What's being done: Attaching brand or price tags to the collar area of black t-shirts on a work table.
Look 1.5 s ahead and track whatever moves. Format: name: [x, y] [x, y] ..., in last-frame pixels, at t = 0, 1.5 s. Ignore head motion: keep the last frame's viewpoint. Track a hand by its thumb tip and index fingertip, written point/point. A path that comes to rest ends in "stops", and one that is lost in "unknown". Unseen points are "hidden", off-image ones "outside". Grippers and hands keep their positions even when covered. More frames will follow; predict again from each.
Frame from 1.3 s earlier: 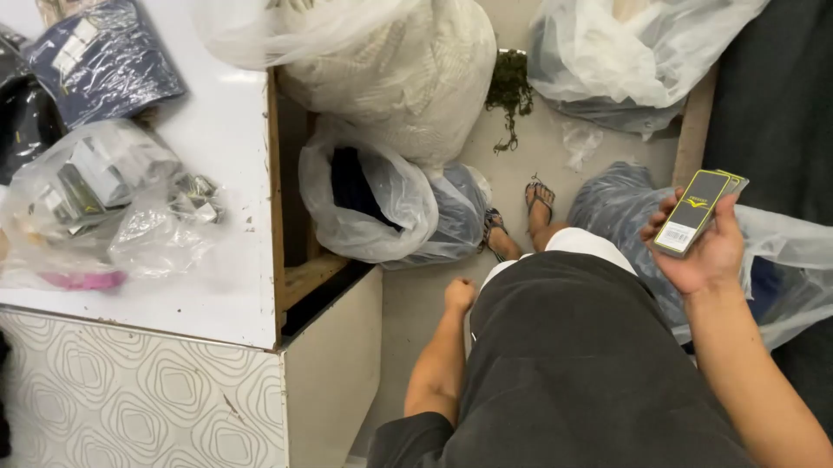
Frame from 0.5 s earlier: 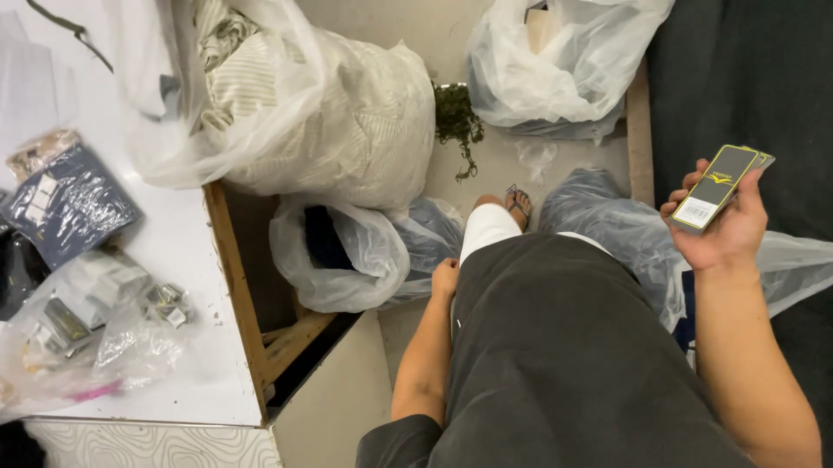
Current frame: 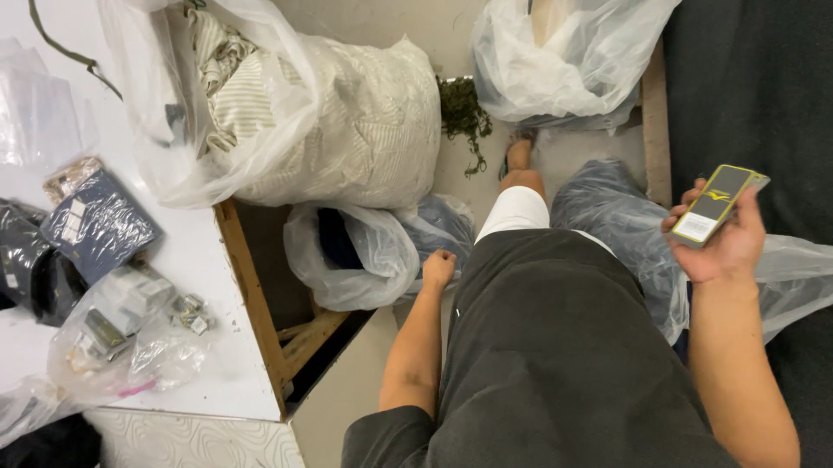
stack of black and yellow hang tags: [712, 205] [448, 67]
left hand: [452, 255]/[453, 257] [235, 179]/[238, 174]
right hand: [749, 186]/[699, 182] outside/[433, 29]

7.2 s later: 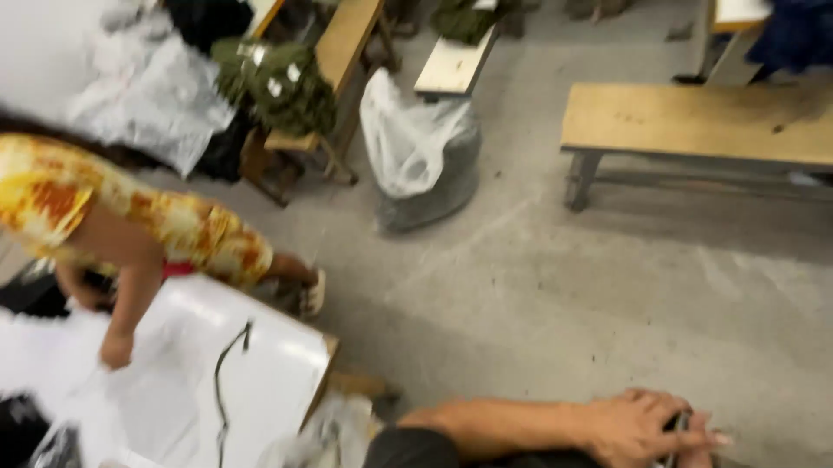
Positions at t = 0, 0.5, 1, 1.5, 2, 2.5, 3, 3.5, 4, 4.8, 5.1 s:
stack of black and yellow hang tags: [677, 429] outside outside outside outside hidden hidden outside outside outside outside
left hand: outside/[720, 437] outside outside outside outside unknown

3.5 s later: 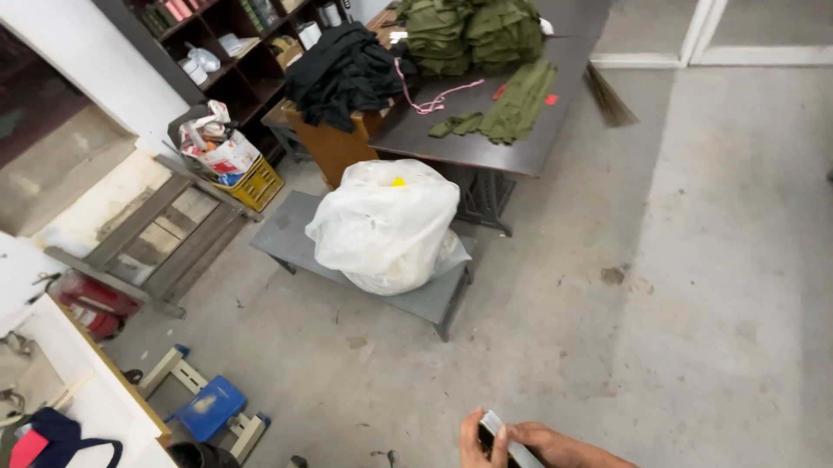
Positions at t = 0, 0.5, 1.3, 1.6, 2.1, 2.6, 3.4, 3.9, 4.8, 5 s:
stack of black and yellow hang tags: [504, 442] [351, 314] [156, 219] [161, 181] [175, 131] [224, 81] [303, 28] [342, 6] [382, 2] outside
left hand: [502, 428]/[480, 410] [358, 319]/[333, 287] [151, 209]/[139, 197] [159, 186]/[150, 160] [169, 134]/[171, 132] [212, 82]/[218, 83] [290, 27]/[300, 33] [329, 2]/[338, 10] [372, 1]/[378, 6] outside/[382, 4]
right hand: [498, 424]/[486, 446] [360, 311]/[355, 324] [167, 216]/[165, 229] [173, 167]/[167, 178] [184, 124]/[181, 132] [218, 81]/[236, 86] [298, 27]/[308, 30] [340, 6]/[349, 10] [392, 29]/[397, 35] [396, 14]/[403, 23]

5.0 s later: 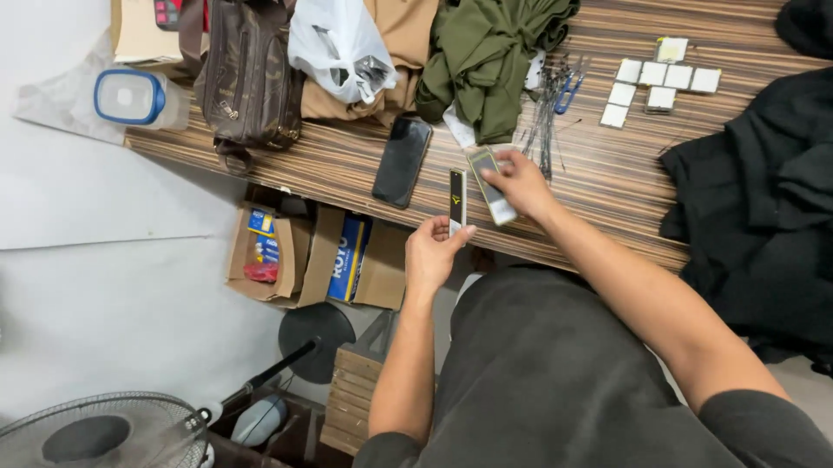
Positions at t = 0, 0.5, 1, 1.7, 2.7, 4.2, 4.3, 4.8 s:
stack of black and yellow hang tags: [457, 203] [559, 210] [585, 195] [587, 196] [587, 200] [578, 217] stops
small stack of black and yellow hang tags: [492, 186] [473, 163] stops
black smartphone: [402, 161] [402, 161] [414, 145] [410, 160] stops
left hand: [473, 233]/[449, 225] [560, 244]/[535, 223] [429, 162]/[392, 145] [349, 164]/[352, 179] [433, 176]/[437, 183] [580, 214]/[566, 212] [576, 214]/[565, 214] [586, 221]/[563, 215]
right hand: [482, 173]/[498, 156] [558, 209]/[566, 197] [580, 190]/[598, 185] [590, 191]/[611, 159] [595, 200]/[632, 176] [590, 219]/[611, 215] [587, 219]/[610, 216] [587, 216]/[600, 212]

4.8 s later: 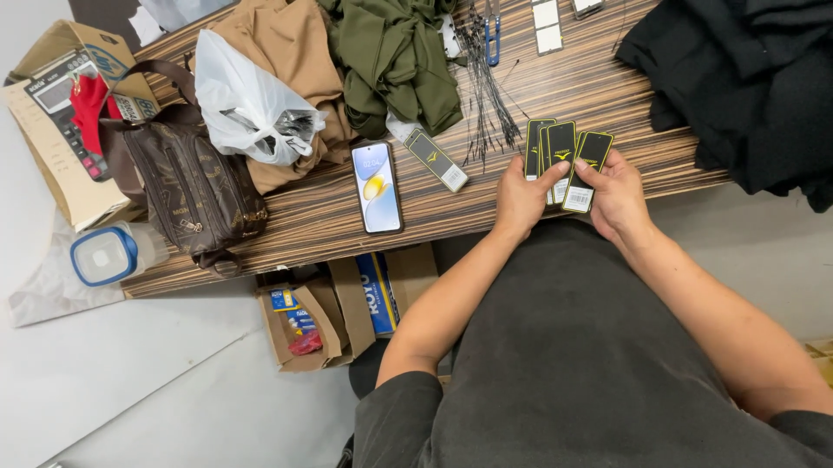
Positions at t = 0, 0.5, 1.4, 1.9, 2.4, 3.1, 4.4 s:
stack of black and yellow hang tags: [565, 165] [571, 157] [595, 139] [595, 142] [594, 142] [590, 140] [582, 147]
left hand: [571, 165]/[546, 168] [577, 155]/[562, 155] [569, 132]/[569, 134] [549, 146]/[552, 152] [558, 139]/[559, 140] [569, 143]/[562, 143] [582, 154]/[570, 152]
right hand: [568, 159]/[580, 148] [580, 154]/[592, 143] [607, 136]/[621, 121] [617, 137]/[633, 123] [613, 137]/[629, 122] [609, 136]/[625, 120] [596, 142]/[604, 130]

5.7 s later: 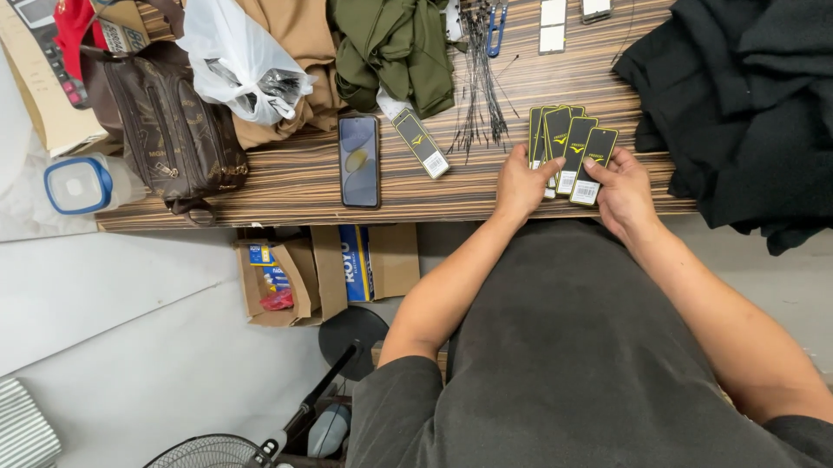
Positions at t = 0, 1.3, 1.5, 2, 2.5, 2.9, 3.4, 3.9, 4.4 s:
stack of black and yellow hang tags: [562, 152] [554, 143] [549, 141] [530, 136] stops
single black and yellow hang tag: [594, 166] [581, 163] [580, 160] [566, 163] [562, 167] [568, 178] [641, 161] [698, 146] [711, 173]
left hand: [566, 159]/[540, 149] [541, 168]/[529, 143] [542, 167]/[530, 141] [535, 166]/[532, 146] [519, 176]/[523, 157] [555, 178]/[554, 174] [628, 165]/[620, 159] [602, 82]/[596, 105] outside
right hand: [579, 157]/[592, 145] [579, 155]/[578, 149] [578, 151]/[576, 146] [566, 149]/[562, 147] [565, 155]/[563, 152] [577, 165]/[567, 157] [650, 139]/[641, 139] [706, 115]/[705, 134] [727, 140]/[718, 142]

